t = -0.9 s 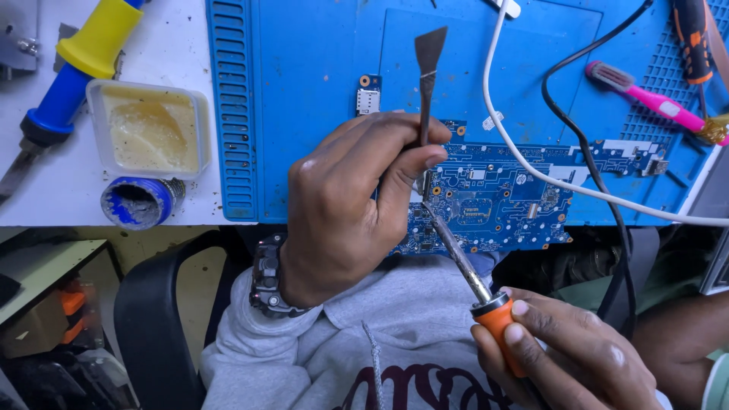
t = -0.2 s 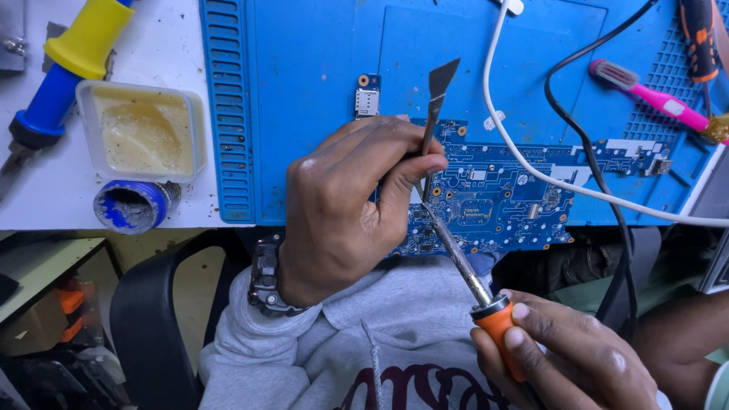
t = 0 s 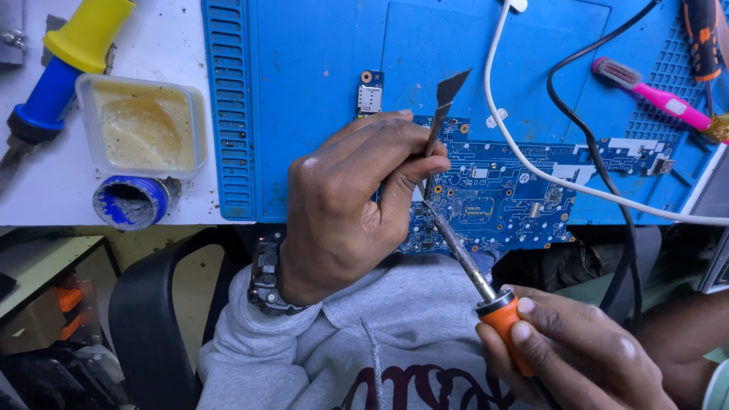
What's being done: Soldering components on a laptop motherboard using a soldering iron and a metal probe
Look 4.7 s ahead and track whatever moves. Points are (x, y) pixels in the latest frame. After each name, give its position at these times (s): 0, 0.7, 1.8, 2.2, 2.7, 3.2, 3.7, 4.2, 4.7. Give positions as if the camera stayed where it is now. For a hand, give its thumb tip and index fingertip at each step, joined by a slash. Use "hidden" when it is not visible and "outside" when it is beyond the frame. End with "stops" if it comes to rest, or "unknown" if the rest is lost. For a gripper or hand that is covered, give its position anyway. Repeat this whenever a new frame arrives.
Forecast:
orange and black soldering iron: (503, 318) (508, 317) (509, 320) (646, 284) (686, 296) outside outside stops
metal probe with flat spatula end: (434, 132) (423, 132) (414, 138) (382, 120) (343, 126) (330, 119) (349, 122) (351, 121) (334, 116)
left hand: (446, 159)/(441, 151) (441, 157)/(437, 158) (439, 158)/(433, 157) (409, 138)/(407, 135) (361, 124)/(350, 121) (359, 117)/(333, 110) (371, 125)/(353, 118) (374, 126)/(358, 114) (360, 120)/(339, 110)
right hand: (480, 328)/(510, 322) (488, 328)/(517, 304) (484, 331)/(516, 320) (643, 315)/(655, 295) (701, 304)/(678, 297) outside outside/(725, 328) outside/(724, 327) outside/(722, 325)

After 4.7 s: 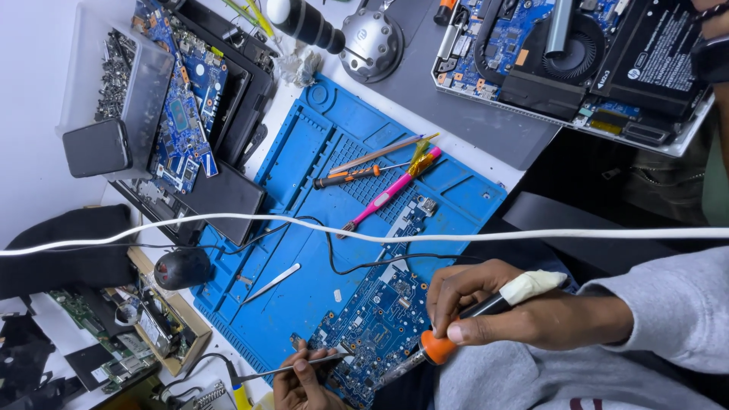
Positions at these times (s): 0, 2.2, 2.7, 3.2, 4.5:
orange and black soldering iron: (439, 345) (417, 342) (416, 345) (416, 345) (454, 328)
metal probe with flat spatula end: (292, 367) hidden hidden hidden (299, 387)
right hand: (448, 337)/(444, 337) (434, 331)/(426, 330) (434, 333)/(426, 332) (432, 331)/(423, 330) (468, 317)/(452, 319)

